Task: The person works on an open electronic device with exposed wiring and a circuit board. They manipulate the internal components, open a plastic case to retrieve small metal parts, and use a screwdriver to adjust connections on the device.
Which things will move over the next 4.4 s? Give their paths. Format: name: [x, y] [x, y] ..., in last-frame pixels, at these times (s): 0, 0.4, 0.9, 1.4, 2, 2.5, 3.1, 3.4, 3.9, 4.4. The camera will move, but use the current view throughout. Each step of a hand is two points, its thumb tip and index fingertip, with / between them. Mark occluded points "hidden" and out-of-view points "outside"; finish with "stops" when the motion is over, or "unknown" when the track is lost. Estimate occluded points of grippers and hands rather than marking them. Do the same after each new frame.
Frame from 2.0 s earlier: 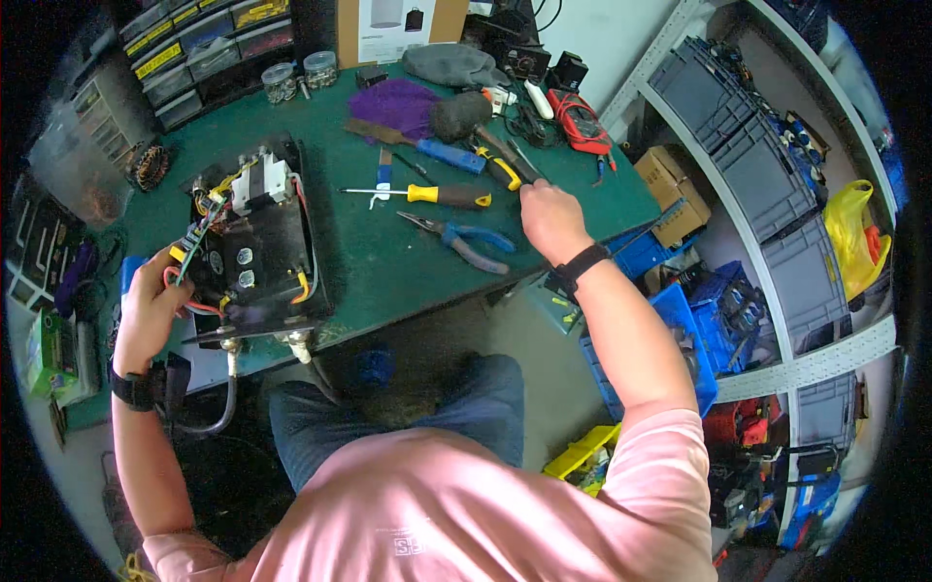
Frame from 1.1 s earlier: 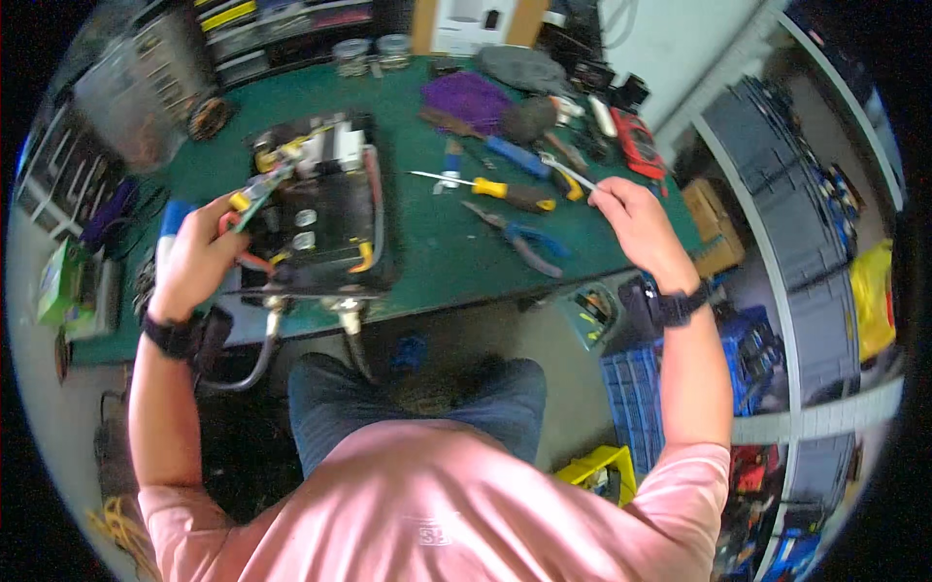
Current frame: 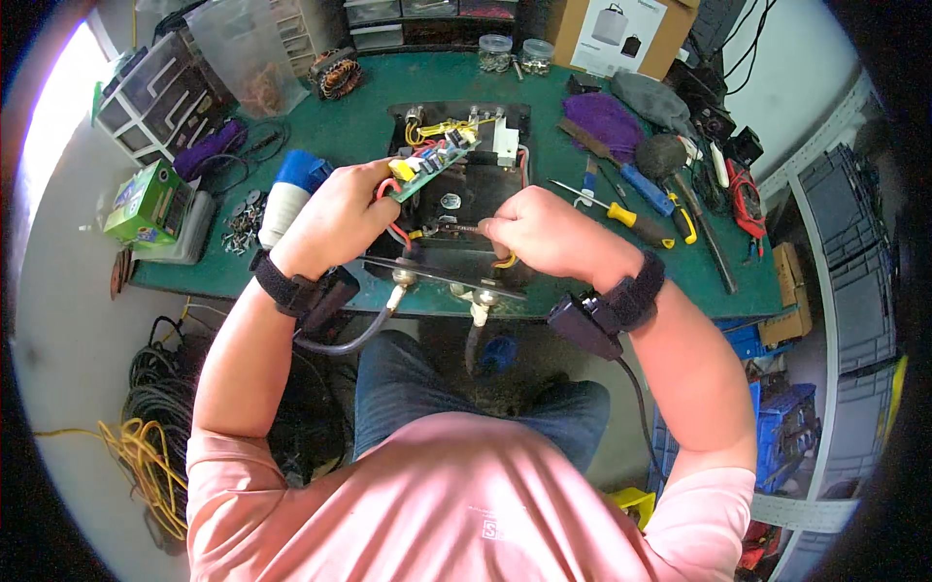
silver open-end wrench: [469, 228] [464, 234] [462, 233] [459, 226] [526, 226] [594, 244] [700, 253] [698, 264] [695, 256] [693, 256]
green circuit board with wires: [430, 164] [432, 165] [435, 163] [434, 163] [433, 168] [441, 165] [456, 162] [458, 170] stops
left hand: [393, 202]/[404, 178] [395, 200]/[400, 187] [389, 201]/[406, 168] [392, 201]/[402, 176] [398, 198]/[397, 188] [393, 206]/[393, 188] [398, 203]/[385, 135] [348, 202]/[324, 152] [304, 270]/[296, 254] [318, 295]/[311, 276]
right hand: [483, 229]/[501, 249] [478, 237]/[503, 263] [481, 231]/[506, 261] [472, 236]/[482, 221] [538, 241]/[545, 224] [601, 261]/[608, 245] [700, 270]/[706, 261] stops

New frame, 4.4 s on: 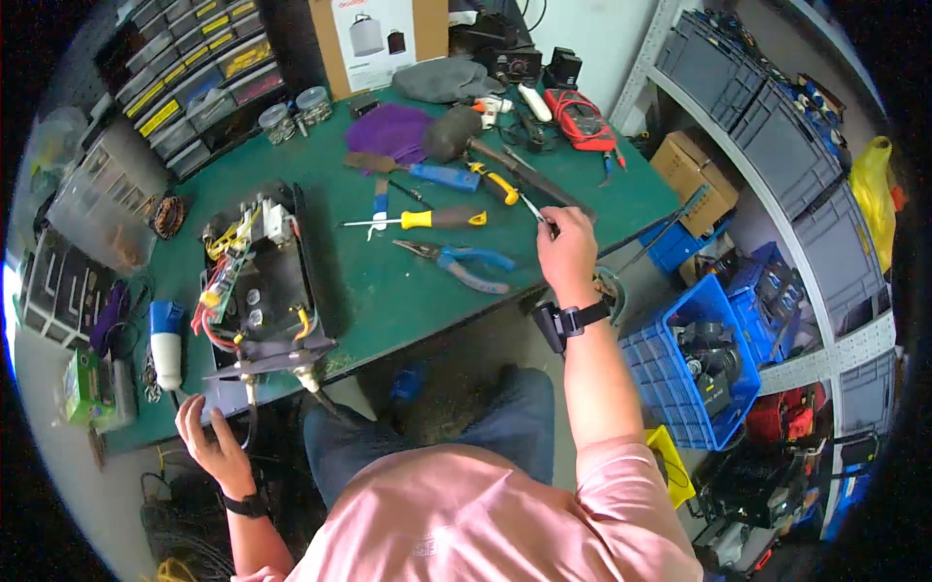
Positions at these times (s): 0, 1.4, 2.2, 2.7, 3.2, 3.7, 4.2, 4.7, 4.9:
green circuit board with wires: [223, 279] [223, 279] [223, 279] [223, 279] [223, 279] [221, 266] [202, 273] stops
left hand: [212, 413]/[201, 400] [242, 385]/[197, 349] [240, 371]/[213, 363] [249, 373]/[217, 358] [223, 339]/[167, 287] [228, 284]/[209, 273] [197, 282]/[201, 291] [200, 282]/[198, 285] [199, 282]/[197, 282]

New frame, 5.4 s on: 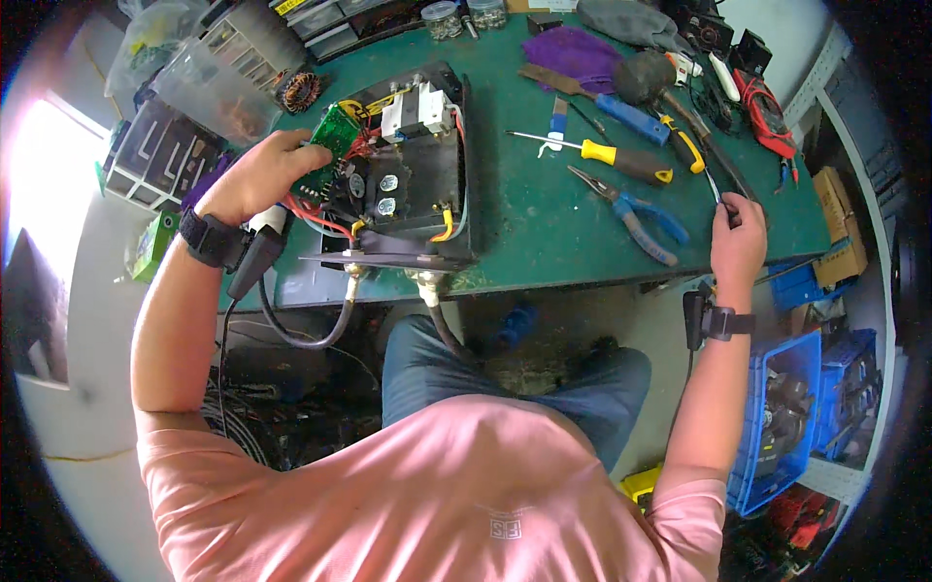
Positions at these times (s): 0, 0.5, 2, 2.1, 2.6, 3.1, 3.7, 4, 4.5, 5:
green circuit board with wires: [329, 147] [348, 144] [337, 148] [336, 148] [337, 146] [337, 145] [368, 143] [362, 136] [361, 154] [361, 154]
left hand: [324, 156]/[320, 154] [353, 159]/[332, 140] [331, 159]/[329, 156] [330, 161]/[330, 159] [326, 161]/[330, 161] [328, 158]/[324, 159] [377, 160]/[348, 160] [371, 156]/[337, 138] [188, 288]/[195, 284] [211, 282]/[207, 280]

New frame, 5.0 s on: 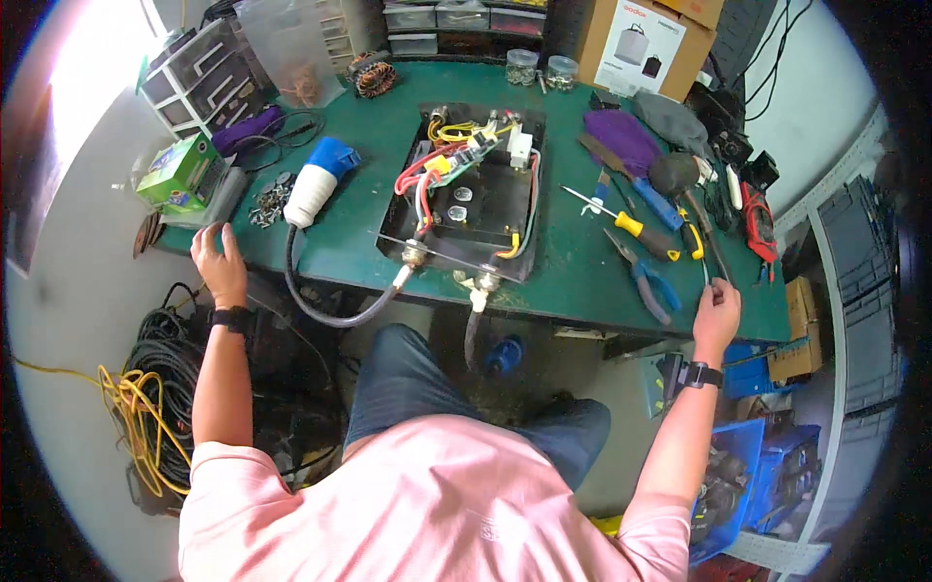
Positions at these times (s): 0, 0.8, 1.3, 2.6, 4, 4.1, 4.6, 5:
grey plastic socket case with clear lid: [218, 201] [218, 201] [217, 211] [215, 236] [177, 263] [169, 275] [125, 217] [466, 110]
green cardboard box: [181, 172] [181, 172] [181, 172] [184, 191] [190, 192] [193, 193] [196, 185] [196, 185]
left hand: [224, 225]/[219, 223] [201, 235]/[203, 229] [211, 228]/[209, 223] [198, 241]/[208, 252] [177, 293]/[185, 296] [173, 302]/[181, 305] [131, 290]/[149, 267] [529, 354]/[516, 250]
right hand: [709, 288]/[716, 281] [586, 232]/[581, 179] [232, 229]/[232, 207] [237, 186]/[242, 187] [212, 199]/[204, 156] [213, 194]/[205, 165] [126, 189]/[150, 195] [651, 130]/[597, 121]

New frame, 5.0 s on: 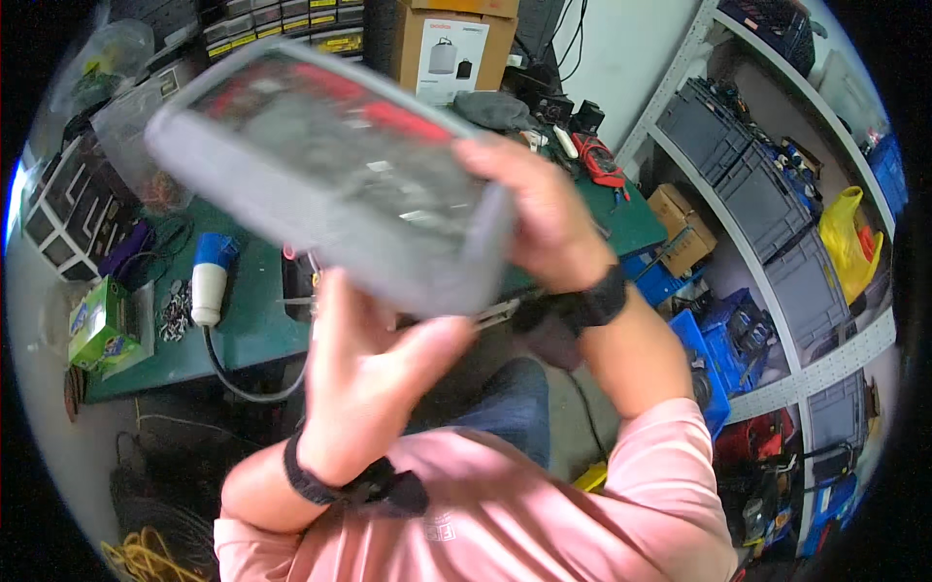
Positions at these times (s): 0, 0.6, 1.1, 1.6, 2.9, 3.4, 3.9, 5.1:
grey plastic socket case with clear lid: [335, 172] [533, 296] [507, 269] [502, 228] [508, 247] [511, 248] [518, 242] [515, 233]
left hand: [449, 322]/[405, 259] [531, 344]/[558, 287] [507, 315]/[514, 269] [514, 263]/[514, 234] [482, 287]/[490, 266] [486, 290]/[495, 267] [486, 273]/[501, 241] [485, 260]/[499, 217]
right hand: [469, 138]/[429, 145] [587, 278]/[567, 279] [559, 250]/[559, 255] [547, 194]/[547, 201] [512, 283]/[517, 279] [514, 287]/[516, 280] [511, 271]/[517, 261] [518, 252]/[510, 220]

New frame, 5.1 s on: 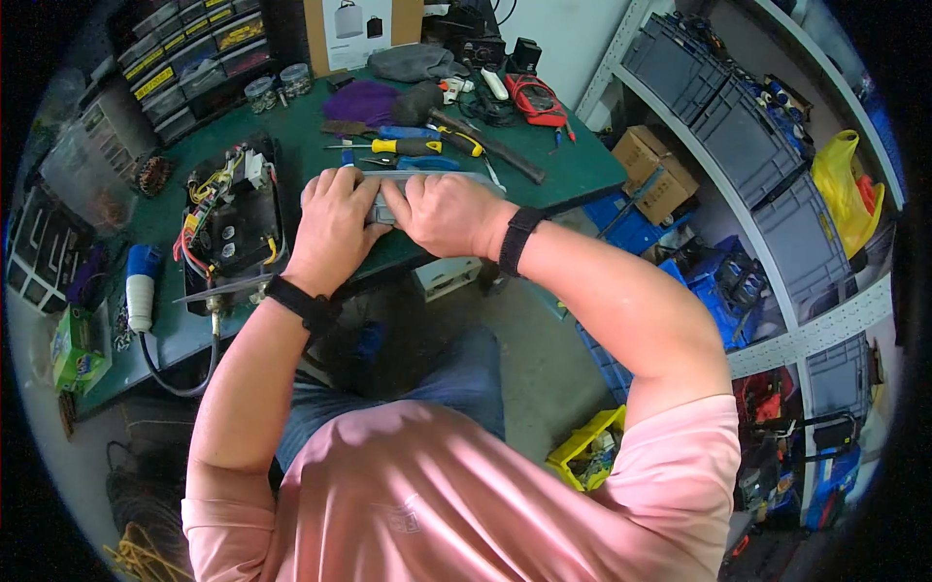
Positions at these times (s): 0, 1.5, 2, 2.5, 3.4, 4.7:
grey plastic socket case with clear lid: [403, 192] [418, 223] [431, 218] [433, 215] [414, 221] [410, 224]
left hand: [375, 227]/[379, 178] [403, 275]/[403, 254] [417, 274]/[418, 255] [421, 272]/[421, 253] [377, 136]/[364, 120] [235, 359]/[229, 349]
right hand: [409, 214]/[394, 178] [439, 264]/[436, 274] [458, 250]/[444, 251] [461, 246]/[448, 251] [492, 248]/[490, 247] [508, 200]/[505, 187]

